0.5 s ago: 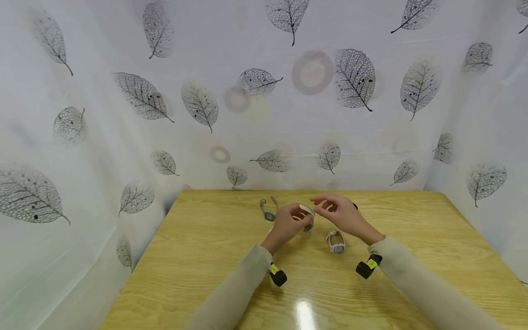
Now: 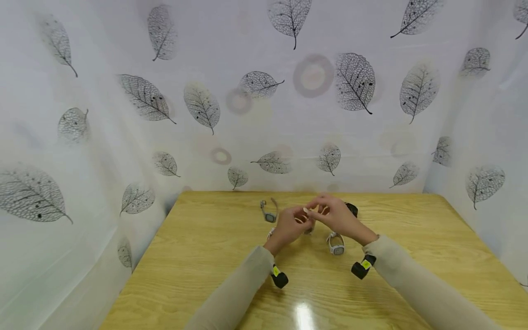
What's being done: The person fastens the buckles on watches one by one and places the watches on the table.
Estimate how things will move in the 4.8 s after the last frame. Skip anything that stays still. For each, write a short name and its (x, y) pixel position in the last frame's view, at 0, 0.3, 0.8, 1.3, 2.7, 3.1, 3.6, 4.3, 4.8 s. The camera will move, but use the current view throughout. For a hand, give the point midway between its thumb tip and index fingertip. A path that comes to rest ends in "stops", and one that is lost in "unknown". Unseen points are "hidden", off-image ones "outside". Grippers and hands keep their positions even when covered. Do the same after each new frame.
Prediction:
right hand: (306, 212) (310, 209) (315, 206) (316, 205) (313, 209) (312, 210) (313, 210) (313, 208) (309, 215)

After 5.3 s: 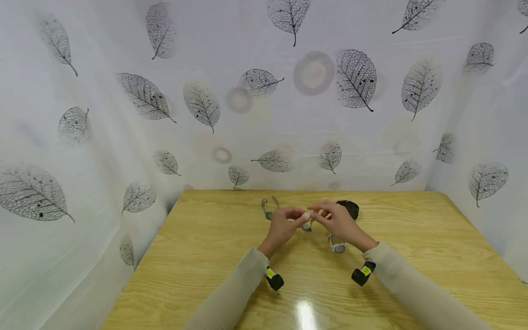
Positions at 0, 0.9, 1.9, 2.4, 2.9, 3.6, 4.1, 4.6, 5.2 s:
cream-strap watch: (307, 222) (306, 222) (307, 221) (308, 222) (308, 221) (303, 214) (305, 213) (308, 211) (307, 207)
left hand: (309, 215) (308, 216) (307, 213) (308, 213) (306, 212) (300, 206) (301, 207) (306, 212) (305, 207)

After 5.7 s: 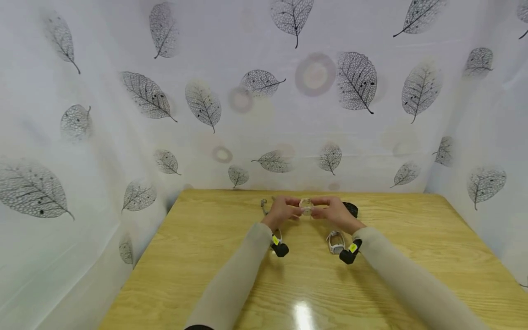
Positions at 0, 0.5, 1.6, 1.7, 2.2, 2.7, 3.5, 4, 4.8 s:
left hand: (305, 207) (303, 208) (303, 210) (303, 209) (299, 204) (294, 198) (273, 196) (263, 199) (259, 201)
right hand: (311, 205) (311, 207) (310, 209) (310, 209) (311, 204) (308, 201) (299, 198) (286, 200) (275, 204)

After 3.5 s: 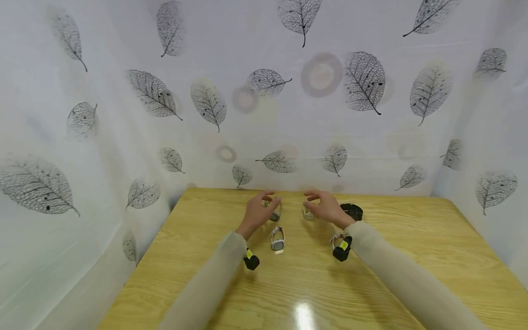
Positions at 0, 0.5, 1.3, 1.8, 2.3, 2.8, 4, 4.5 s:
left hand: (277, 196) (267, 199) (263, 201) (267, 204) (269, 207) (268, 209) (270, 201) (272, 202)
right hand: (303, 199) (290, 200) (279, 204) (277, 207) (276, 209) (275, 209) (279, 201) (280, 200)

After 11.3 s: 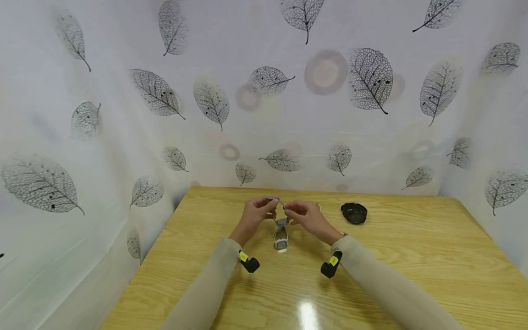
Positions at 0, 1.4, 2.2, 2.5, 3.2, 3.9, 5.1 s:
left hand: (278, 201) (282, 201) (284, 206) stops
right hand: (283, 211) (287, 202) (279, 201) (282, 200) (287, 198) stops

